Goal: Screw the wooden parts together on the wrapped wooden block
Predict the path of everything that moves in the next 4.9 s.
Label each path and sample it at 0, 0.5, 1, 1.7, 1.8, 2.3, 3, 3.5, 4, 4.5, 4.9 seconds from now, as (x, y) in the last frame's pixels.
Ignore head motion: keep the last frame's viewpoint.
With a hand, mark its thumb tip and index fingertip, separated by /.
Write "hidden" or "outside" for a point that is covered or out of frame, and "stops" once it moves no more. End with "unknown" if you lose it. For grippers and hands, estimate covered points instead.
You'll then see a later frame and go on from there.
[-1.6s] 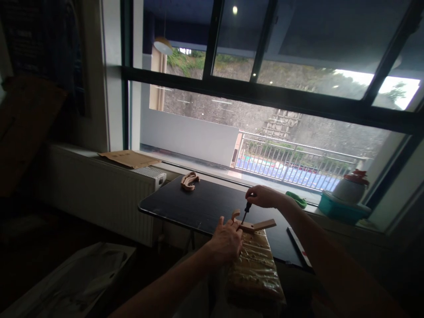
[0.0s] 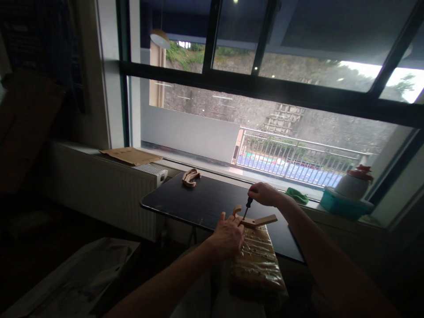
right hand: (248, 194)/(249, 197) (248, 196)/(246, 197) (248, 194)/(248, 196) (250, 195)/(248, 196) (250, 195)/(249, 197) (247, 197)/(245, 199) (248, 195)/(248, 197) (250, 198)/(249, 200) (249, 198)/(249, 201) (249, 201)/(249, 203) (250, 203)/(248, 203)

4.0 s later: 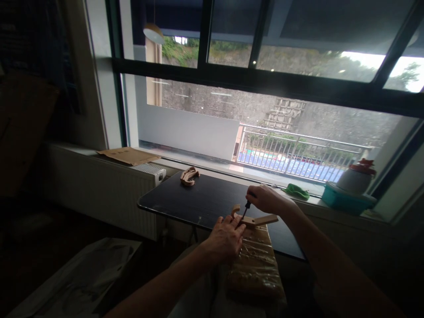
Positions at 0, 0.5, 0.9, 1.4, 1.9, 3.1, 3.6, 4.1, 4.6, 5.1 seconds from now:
right hand: (247, 196)/(247, 199) (247, 199)/(247, 201) (248, 202)/(246, 201) (249, 203)/(250, 203) (248, 203)/(251, 205) (251, 201)/(251, 204) (250, 206)/(249, 207) (253, 207)/(249, 206) (250, 206)/(250, 205) (250, 202)/(253, 207)

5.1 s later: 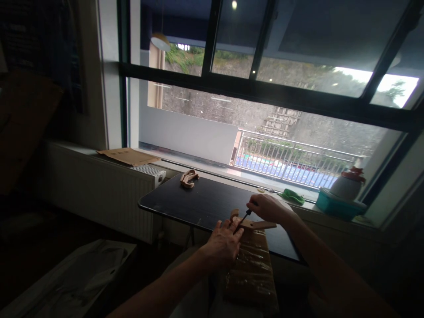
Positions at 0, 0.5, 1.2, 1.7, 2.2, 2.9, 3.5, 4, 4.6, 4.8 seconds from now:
right hand: (249, 205)/(251, 209) (248, 209)/(246, 208) (248, 205)/(249, 208) (248, 207)/(247, 210) (251, 210)/(248, 210) (250, 209)/(248, 210) (248, 208)/(245, 210) stops

